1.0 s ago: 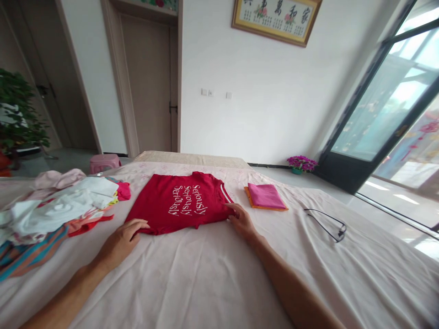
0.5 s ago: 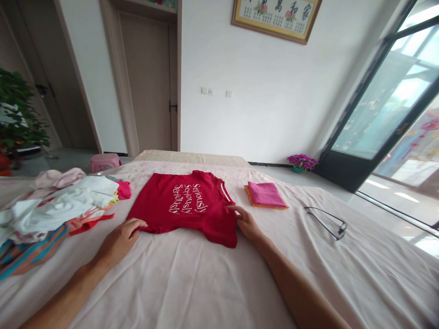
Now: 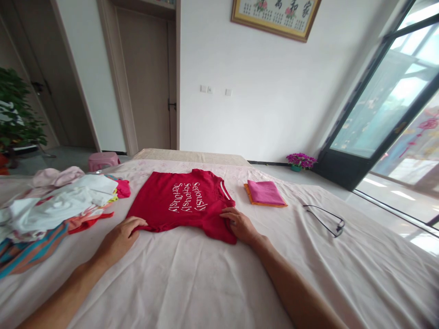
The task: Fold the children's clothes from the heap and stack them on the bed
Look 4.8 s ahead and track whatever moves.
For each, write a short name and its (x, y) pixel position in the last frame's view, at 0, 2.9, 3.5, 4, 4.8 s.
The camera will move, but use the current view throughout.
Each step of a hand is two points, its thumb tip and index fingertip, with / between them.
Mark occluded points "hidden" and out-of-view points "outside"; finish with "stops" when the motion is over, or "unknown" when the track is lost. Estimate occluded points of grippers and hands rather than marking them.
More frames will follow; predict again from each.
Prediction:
left hand: (136, 231)/(146, 225) (128, 223)/(128, 212) (145, 211)/(145, 210) (147, 208)/(153, 205) (159, 220)/(156, 207)
right hand: (233, 224)/(219, 217) (240, 206)/(238, 204) (206, 208)/(205, 198) (208, 205)/(209, 195) (214, 204)/(214, 193)

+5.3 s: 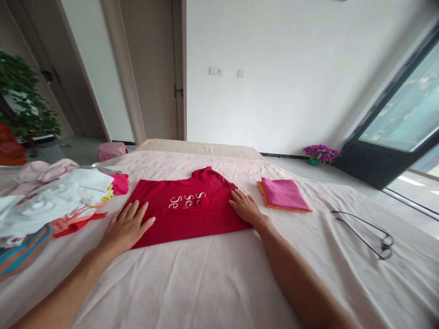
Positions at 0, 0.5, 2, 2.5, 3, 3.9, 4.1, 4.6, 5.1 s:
right hand: (231, 201)/(231, 192) (222, 205)/(222, 192) (258, 220)/(253, 215) (269, 227)/(258, 221) (252, 213)/(250, 205) (268, 232)/(254, 219) (267, 234)/(256, 218) (270, 228)/(258, 217) (267, 231)/(252, 216)

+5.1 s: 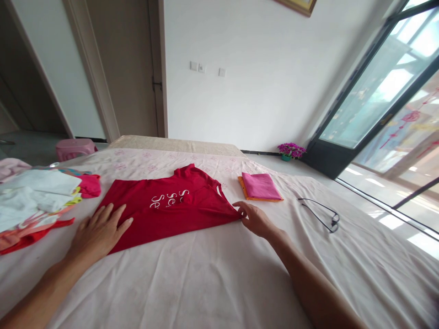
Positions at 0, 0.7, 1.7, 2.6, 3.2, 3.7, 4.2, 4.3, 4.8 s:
red T-shirt with white lettering: (168, 207) (168, 207) (170, 206) (169, 207) (170, 207) (168, 207) (167, 215) stops
right hand: (247, 220)/(234, 208) (250, 221)/(236, 213) (215, 202)/(209, 198) (208, 186)/(207, 188) (191, 170)/(195, 162) (197, 183)/(193, 182) (204, 207)/(195, 199) (206, 205)/(201, 204) (215, 208)/(210, 207)

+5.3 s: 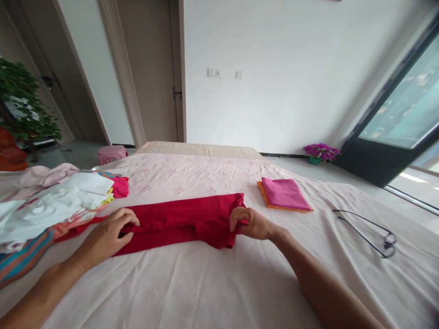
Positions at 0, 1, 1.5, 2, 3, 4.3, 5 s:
left hand: (129, 231)/(136, 225) (132, 189)/(129, 188) (125, 204)/(124, 200) (112, 236)/(118, 234) (145, 219)/(142, 223) (179, 222)/(179, 206) (140, 220)/(140, 205)
right hand: (243, 229)/(233, 231) (231, 187)/(225, 175) (237, 189)/(231, 187) (248, 220)/(240, 222) (239, 205)/(236, 196) (215, 214)/(213, 200) (246, 203)/(242, 196)

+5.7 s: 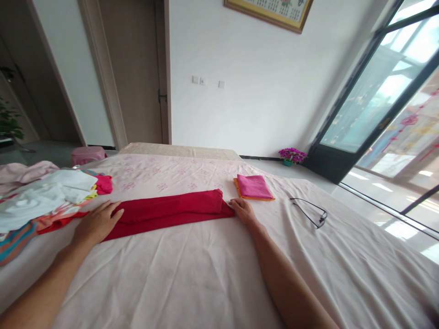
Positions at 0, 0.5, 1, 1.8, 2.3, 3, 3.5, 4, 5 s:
left hand: (121, 210)/(119, 203) (117, 209)/(118, 204) (117, 209)/(118, 204) (115, 210)/(118, 204) (111, 208)/(115, 201) (111, 214)/(110, 219) (103, 227)/(105, 225) (103, 215)/(110, 211) (124, 213)/(126, 206)
right hand: (232, 201)/(229, 204) (230, 211)/(230, 209) (229, 207)/(228, 208) (224, 206)/(224, 205) (223, 206)/(221, 206) (221, 209)/(215, 208) (220, 209)/(215, 208) (222, 207)/(216, 206) (206, 202)/(209, 192)

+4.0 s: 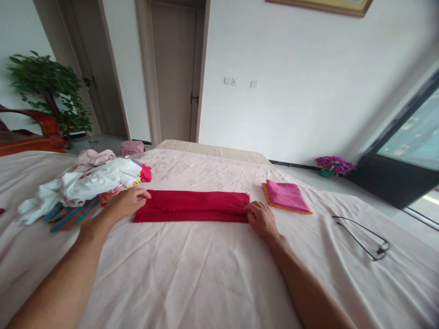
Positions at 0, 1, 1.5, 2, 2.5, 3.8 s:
red T-shirt with white lettering: (195, 207) (196, 206) (194, 206) (206, 205) (218, 206) (215, 206)
left hand: (146, 200)/(151, 198) (160, 202)/(162, 196) (155, 205)/(145, 203) (188, 189)/(183, 189) (213, 196)/(209, 196) (187, 193)/(182, 197)
right hand: (251, 212)/(244, 210) (233, 204)/(236, 194) stops

